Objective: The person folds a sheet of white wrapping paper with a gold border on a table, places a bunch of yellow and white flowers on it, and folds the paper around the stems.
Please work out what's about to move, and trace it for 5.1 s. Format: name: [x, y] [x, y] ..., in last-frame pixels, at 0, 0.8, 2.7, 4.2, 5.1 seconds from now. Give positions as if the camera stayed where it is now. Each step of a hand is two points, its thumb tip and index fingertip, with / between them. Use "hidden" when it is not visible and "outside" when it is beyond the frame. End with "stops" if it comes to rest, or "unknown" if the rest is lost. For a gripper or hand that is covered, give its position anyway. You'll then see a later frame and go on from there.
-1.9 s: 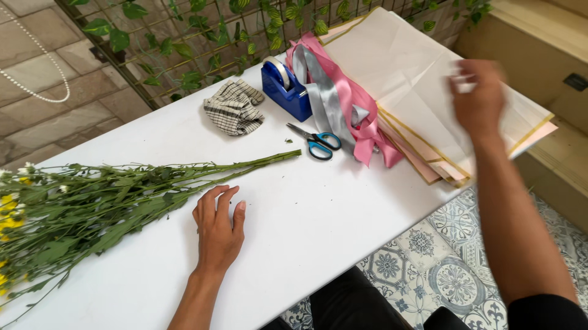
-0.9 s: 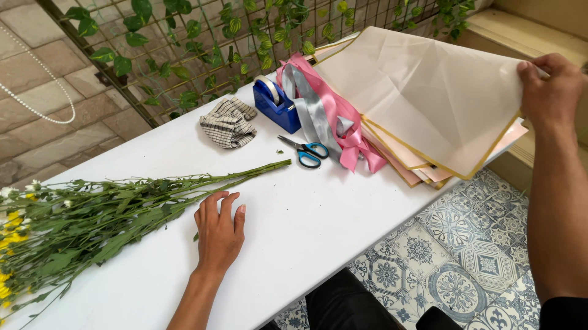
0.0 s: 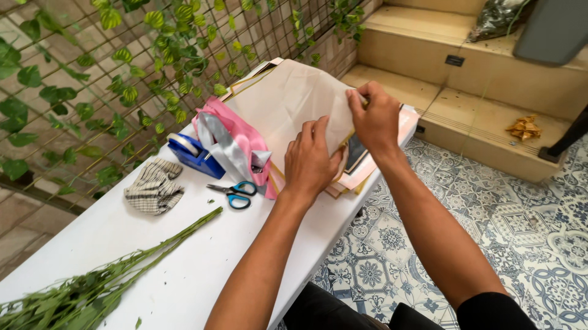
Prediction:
white wrapping paper with gold border: [292, 115] [326, 120] [36, 329] outside outside
left hand: [343, 152]/[326, 117] [300, 107]/[305, 96] unknown
right hand: [348, 91]/[357, 93] [337, 124]/[357, 75] [69, 64]/[91, 72] [194, 227]/[183, 207] [200, 232]/[188, 215]

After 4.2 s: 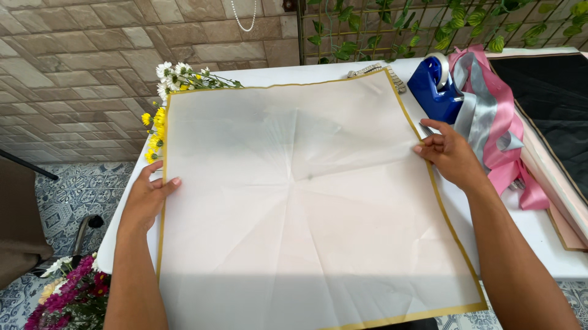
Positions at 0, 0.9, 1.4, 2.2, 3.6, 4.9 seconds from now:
white wrapping paper with gold border: [296, 188] [300, 199] [298, 201] [298, 203] [287, 224] [285, 219]
left hand: [178, 180]/[165, 163] [170, 202]/[157, 186] [164, 208]/[158, 200] [162, 207]/[160, 201] outside [170, 210]/[168, 213]
right hand: [417, 148]/[419, 124] [414, 156]/[414, 134] [412, 156]/[412, 139] [410, 153]/[414, 132] [393, 159]/[393, 138] [352, 241]/[327, 229]

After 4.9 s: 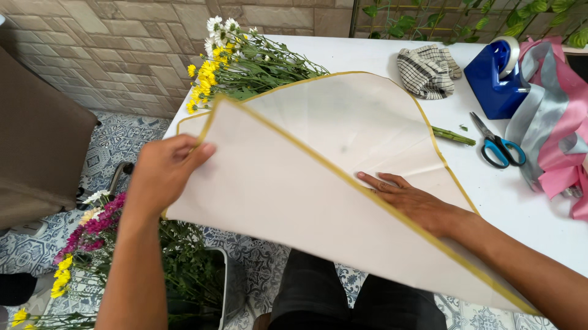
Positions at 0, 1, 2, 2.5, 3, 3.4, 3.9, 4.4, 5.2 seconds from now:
white wrapping paper with gold border: [317, 179] [326, 159] [320, 179] [313, 184] [311, 183] [313, 181] [318, 185] [311, 180] [307, 181]
left hand: [211, 148]/[208, 151] [229, 108]/[217, 123] [181, 215]/[168, 187] [179, 210]/[164, 195] [178, 206]/[163, 194] [174, 210]/[162, 196] [188, 199]/[175, 183] [341, 205]/[338, 174] [265, 182]/[262, 160]
right hand: [380, 213]/[355, 198] [492, 191]/[494, 163] [488, 193]/[509, 184] [471, 203]/[509, 184] [481, 210]/[502, 181] [474, 211]/[502, 186] [475, 217]/[497, 189] [474, 211]/[507, 185] [338, 220]/[336, 186]

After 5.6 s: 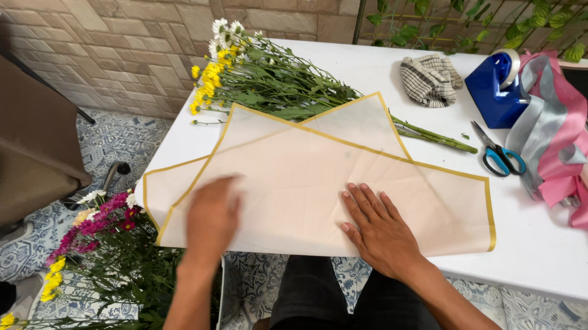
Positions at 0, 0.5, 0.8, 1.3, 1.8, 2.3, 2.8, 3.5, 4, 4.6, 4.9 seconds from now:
white wrapping paper with gold border: [312, 186] [310, 188] [312, 186] [312, 189] [306, 191] [306, 168] [307, 162] [308, 159] [308, 159] [306, 161] [334, 143]
bunch of yellow and white flowers: [277, 84] [277, 84] [277, 84] [280, 83] [293, 53] [276, 61] [276, 82] [274, 85] [271, 86] stops
left hand: [241, 199]/[238, 181] [325, 245]/[325, 249] [327, 248]/[326, 250] [325, 251]/[326, 251] [333, 246]/[336, 245] [367, 195]/[368, 202] [364, 205]/[365, 202] [334, 208]/[334, 203] [249, 216]/[245, 212] [224, 218]/[225, 211] [238, 144]/[245, 158]
right hand: [344, 228]/[344, 193] [345, 226]/[345, 194] [405, 140]/[409, 115] [417, 130]/[414, 124] [428, 82]/[428, 72] [369, 145]/[370, 136] [360, 171]/[358, 154] [348, 181]/[346, 162] [345, 182]/[343, 161] [342, 186]/[341, 164] [344, 184]/[341, 167]

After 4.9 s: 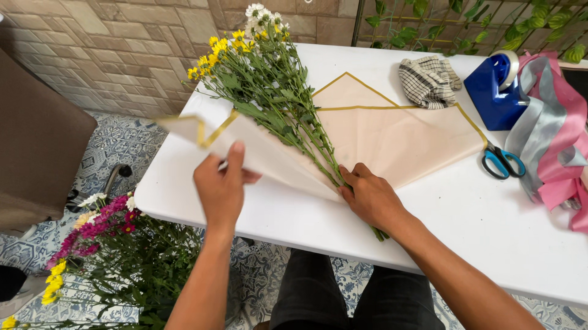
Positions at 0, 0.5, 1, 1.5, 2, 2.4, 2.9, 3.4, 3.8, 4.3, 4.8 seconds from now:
white wrapping paper with gold border: [335, 147] [351, 135] [352, 135] [348, 136] [351, 133] [356, 135] [352, 136] [350, 140] [351, 139] [345, 141] [352, 153]
bunch of yellow and white flowers: [269, 89] [257, 69] [254, 66] [257, 68] [257, 66] [259, 64] [258, 64] [254, 61] [254, 61] [250, 62] [239, 86]
left hand: [239, 148]/[246, 162] [327, 77]/[324, 86] [350, 111]/[352, 100] [352, 162]/[354, 151] [353, 166]/[361, 166] [356, 167]/[350, 164] [351, 147]/[346, 133] [332, 125]/[327, 111] [336, 130]/[335, 111] [349, 171]/[354, 164] [367, 189]/[365, 178]
right hand: [345, 188]/[342, 171] [356, 178]/[349, 174] [355, 181]/[359, 168] [356, 186]/[351, 182] [356, 197]/[355, 192] [354, 200]/[359, 188] [353, 199]/[348, 187] [352, 204]/[347, 186] [352, 203]/[346, 187] [352, 210]/[346, 191] [378, 231]/[365, 213]

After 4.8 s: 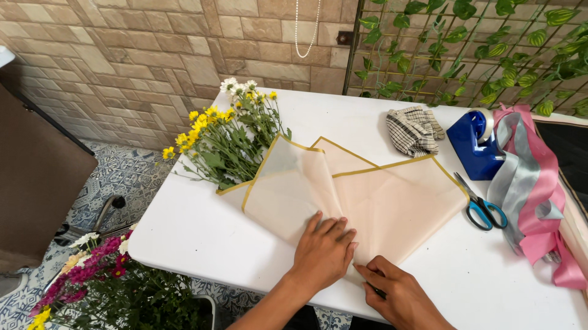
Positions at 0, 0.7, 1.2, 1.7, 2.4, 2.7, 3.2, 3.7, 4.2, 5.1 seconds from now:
white wrapping paper with gold border: [342, 200] [358, 201] [360, 205] [361, 206] [352, 212] [357, 211] [333, 200] [318, 206] [315, 207] [303, 225]
bunch of yellow and white flowers: [234, 145] [248, 145] [253, 147] [251, 148] [238, 152] stops
left hand: [355, 243]/[353, 231] [360, 246]/[371, 237] [348, 206]/[360, 198] [371, 244]/[366, 222] [365, 251]/[360, 224] [367, 250]/[362, 223] [369, 247]/[362, 222] [357, 242]/[353, 220] [313, 238]/[312, 218] [295, 224]/[293, 195]
right hand: [366, 284]/[354, 266] [377, 290]/[367, 270] [384, 293]/[374, 271] [387, 291]/[377, 268] [451, 252]/[477, 241] [445, 231]/[459, 225] [387, 237]/[383, 214] [337, 266]/[315, 240] [335, 268]/[311, 242] [319, 288]/[295, 270]

